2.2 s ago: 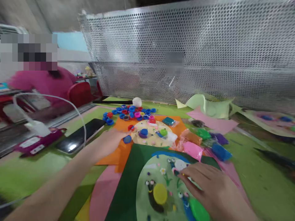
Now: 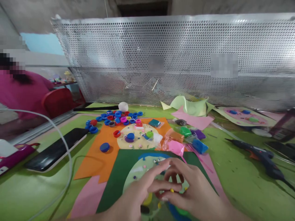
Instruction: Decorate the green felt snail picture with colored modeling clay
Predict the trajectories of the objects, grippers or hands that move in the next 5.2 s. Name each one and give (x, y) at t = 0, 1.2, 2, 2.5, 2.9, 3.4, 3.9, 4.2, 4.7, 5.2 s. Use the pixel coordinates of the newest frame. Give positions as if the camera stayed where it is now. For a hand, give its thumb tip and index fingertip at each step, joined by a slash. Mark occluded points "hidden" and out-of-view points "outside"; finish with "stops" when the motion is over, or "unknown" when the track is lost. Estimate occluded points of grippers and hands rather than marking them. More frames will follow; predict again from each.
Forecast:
small yellow clay piece: (172, 191) (170, 190) (168, 184) (177, 186) (181, 200) (178, 198) (175, 191) (173, 194) (166, 194) (165, 189)
left hand: outside/(169, 161) (161, 202)/(176, 170) unknown
right hand: (160, 195)/(163, 175) (160, 197)/(158, 162) (159, 200)/(163, 165) (170, 201)/(174, 172) (161, 205)/(170, 180) (166, 194)/(173, 178) (164, 200)/(172, 179) (167, 197)/(173, 181) (163, 220)/(163, 174) (162, 198)/(161, 184)

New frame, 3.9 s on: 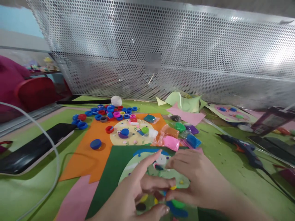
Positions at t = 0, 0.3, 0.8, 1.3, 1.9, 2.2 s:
small yellow clay piece: (173, 188) (171, 190) (164, 191) (163, 186) (161, 176) (161, 176)
left hand: (167, 204)/(160, 154) (166, 202)/(159, 153) (168, 196)/(156, 157) (166, 185)/(155, 156) (161, 176)/(151, 150) (162, 175)/(154, 152)
right hand: (163, 198)/(169, 175) (166, 195)/(170, 177) (163, 219)/(162, 171) (162, 197)/(159, 181) (169, 178)/(163, 176) (170, 171)/(163, 175)

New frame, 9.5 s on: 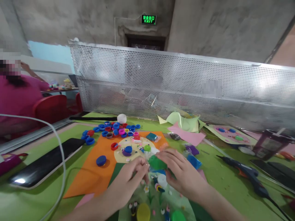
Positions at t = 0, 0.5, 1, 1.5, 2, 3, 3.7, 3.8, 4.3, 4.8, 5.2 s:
plastic bag of green clay: (157, 163) (153, 166) (151, 169) (152, 174) (160, 177) (160, 181) (159, 186) (160, 184) (162, 177) (161, 183) (162, 179)
small green clay piece: hidden hidden hidden hidden hidden hidden hidden hidden (152, 169) (150, 164) (148, 161)
left hand: (148, 163)/(147, 171) (152, 180)/(150, 192) (155, 190)/(145, 200) (149, 183)/(139, 192) (148, 178)/(150, 171) (153, 178)/(134, 138) (153, 180)/(137, 142) (153, 173)/(136, 141) (147, 163)/(141, 143) (153, 177)/(140, 142) (144, 152)/(139, 142)
right hand: (170, 167)/(157, 156) (166, 176)/(162, 169) (157, 185)/(161, 195) (158, 193)/(163, 176) (158, 184)/(157, 171) (159, 189)/(158, 174) (156, 198)/(154, 177) (157, 195)/(155, 175) (159, 186)/(157, 167) (157, 193)/(155, 174) (157, 188)/(156, 165)

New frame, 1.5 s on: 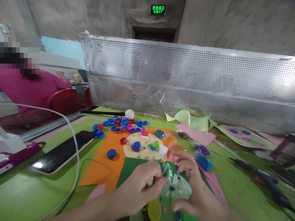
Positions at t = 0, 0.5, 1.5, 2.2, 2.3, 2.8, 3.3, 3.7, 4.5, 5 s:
plastic bag of green clay: (167, 172) (175, 175) (175, 180) (175, 184) (176, 182) (176, 176) (176, 181) (177, 177) (181, 174) (179, 173)
small green clay piece: hidden hidden hidden hidden hidden (163, 165) (161, 161) (159, 157) (150, 160) (157, 174)
left hand: (162, 180)/(152, 188) (160, 174)/(163, 168) (166, 176)/(145, 133) (166, 177)/(148, 138) (165, 170)/(146, 137) (159, 159)/(151, 139) (166, 174)/(151, 138) (156, 148)/(149, 138) (160, 160)/(161, 153) (168, 177)/(163, 182)
right hand: (170, 190)/(176, 174) (170, 181)/(169, 168) (171, 187)/(170, 171) (167, 195)/(166, 174) (168, 192)/(167, 172) (171, 183)/(169, 165) (168, 190)/(166, 171) (169, 185)/(168, 162) (174, 173)/(173, 172) (178, 167)/(176, 168)

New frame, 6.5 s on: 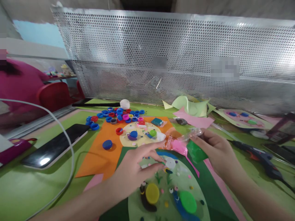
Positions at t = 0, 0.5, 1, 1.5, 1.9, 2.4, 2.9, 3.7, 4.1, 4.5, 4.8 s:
plastic bag of green clay: (196, 149) (193, 155) (184, 172) (181, 178) (193, 154) (182, 179) (181, 185) (164, 159) (166, 155) (173, 169) (176, 161)
left hand: (161, 163)/(165, 144) (160, 164)/(166, 146) (164, 165)/(164, 167) (165, 170)/(162, 172) (161, 161)/(169, 160) (166, 168)/(167, 174) (170, 182)/(169, 186) (167, 169)/(162, 178) (167, 170)/(162, 178) (167, 172)/(165, 180) (154, 156)/(155, 161)
right hand: (190, 136)/(188, 140) (183, 142)/(185, 148) (180, 150)/(175, 163) (176, 159)/(173, 171) (188, 137)/(189, 148) (175, 158)/(175, 169) (176, 163)/(172, 166) (170, 175)/(176, 181) (179, 162)/(184, 176) (174, 178)/(168, 154) (178, 162)/(173, 150)

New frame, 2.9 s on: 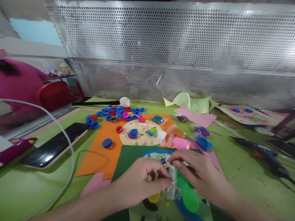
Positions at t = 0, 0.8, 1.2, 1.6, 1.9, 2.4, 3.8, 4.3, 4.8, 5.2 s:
plastic bag of green clay: (183, 184) (165, 158) (167, 154) (174, 169) (176, 160) (176, 162) (176, 161) (177, 162) (175, 163) (175, 164)
left hand: (170, 181)/(169, 186) (168, 168)/(163, 177) (168, 169)/(163, 178) (167, 171)/(166, 179) (154, 155)/(155, 160) (156, 157)/(159, 160) (153, 149)/(160, 148) (157, 156)/(154, 157) (155, 155)/(161, 159) (156, 155)/(162, 160)
right hand: (176, 161)/(173, 165) (170, 174)/(177, 180) (180, 161)/(185, 176) (174, 177)/(168, 153) (179, 161)/(174, 149) (176, 166)/(173, 154) (173, 168)/(173, 154) (174, 167)/(174, 153) (175, 167)/(171, 155) (174, 168)/(171, 155)

